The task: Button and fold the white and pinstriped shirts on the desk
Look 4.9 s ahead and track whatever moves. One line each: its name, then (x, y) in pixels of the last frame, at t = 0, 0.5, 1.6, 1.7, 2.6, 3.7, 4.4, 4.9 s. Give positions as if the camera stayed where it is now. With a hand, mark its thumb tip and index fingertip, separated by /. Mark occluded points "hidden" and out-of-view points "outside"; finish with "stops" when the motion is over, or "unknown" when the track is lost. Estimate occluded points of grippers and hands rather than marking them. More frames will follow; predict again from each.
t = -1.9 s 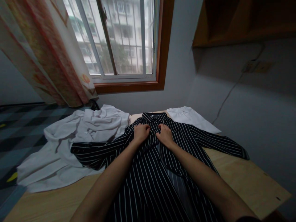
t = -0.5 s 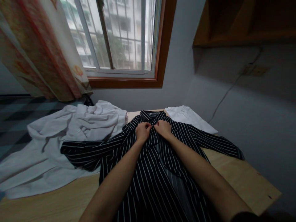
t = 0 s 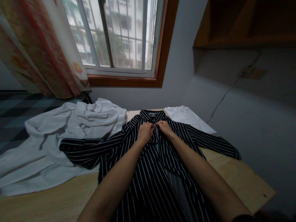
left hand: (153, 128)/(153, 129) (153, 128)/(152, 129) (153, 126)/(153, 127) (153, 125)/(153, 127) (153, 126)/(154, 127) (153, 127)/(154, 128) (151, 127)/(149, 121) (150, 123)/(148, 118)
right hand: (156, 124)/(156, 127) (161, 120)/(161, 123) (158, 126)/(157, 126) (158, 126)/(157, 126) (158, 125)/(156, 127) (157, 126)/(157, 128) (157, 127)/(158, 122) (157, 122)/(157, 118)

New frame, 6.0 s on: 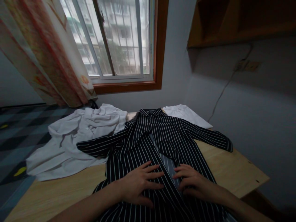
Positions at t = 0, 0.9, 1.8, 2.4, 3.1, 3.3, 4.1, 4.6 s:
left hand: (153, 209)/(166, 189) (156, 208)/(157, 201) outside (152, 138)/(152, 137) (153, 135)/(152, 136) (154, 135)/(152, 132) (151, 133)/(150, 134) (151, 132)/(150, 134)
right hand: (185, 194)/(179, 194) (193, 209)/(194, 211) (183, 198)/(178, 190) (158, 146)/(157, 142) (156, 134)/(156, 136) (157, 135)/(156, 135) (156, 134)/(156, 133) (155, 131)/(153, 132)

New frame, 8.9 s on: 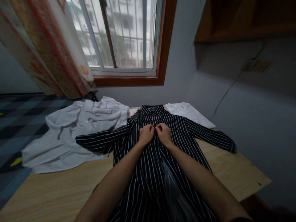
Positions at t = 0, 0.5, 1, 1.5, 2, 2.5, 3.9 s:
left hand: (153, 127)/(154, 129) (153, 128)/(154, 129) (154, 129)/(155, 129) (154, 129)/(155, 130) (154, 129)/(155, 128) (154, 127)/(155, 128) (149, 123)/(150, 119)

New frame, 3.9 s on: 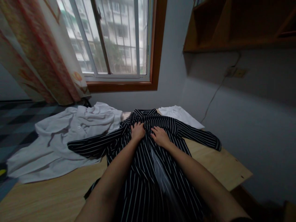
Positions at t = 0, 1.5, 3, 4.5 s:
left hand: (143, 127)/(144, 123) outside (150, 142)/(150, 143) (150, 140)/(151, 143)
right hand: (151, 134)/(151, 129) (185, 221)/(169, 199) (154, 143)/(155, 142) (153, 142)/(152, 144)

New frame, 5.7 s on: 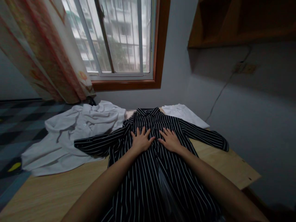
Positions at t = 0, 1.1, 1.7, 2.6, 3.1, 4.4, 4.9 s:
left hand: (154, 137)/(150, 129) (150, 195)/(160, 170) (153, 179)/(156, 168) (152, 150)/(152, 148) (153, 148)/(153, 148) (155, 145)/(154, 150) (155, 144)/(155, 148)
right hand: (158, 139)/(160, 131) (182, 204)/(171, 178) outside/(167, 217) (159, 147)/(158, 149) (158, 150)/(158, 146) (157, 146)/(156, 143) (158, 145)/(156, 144)

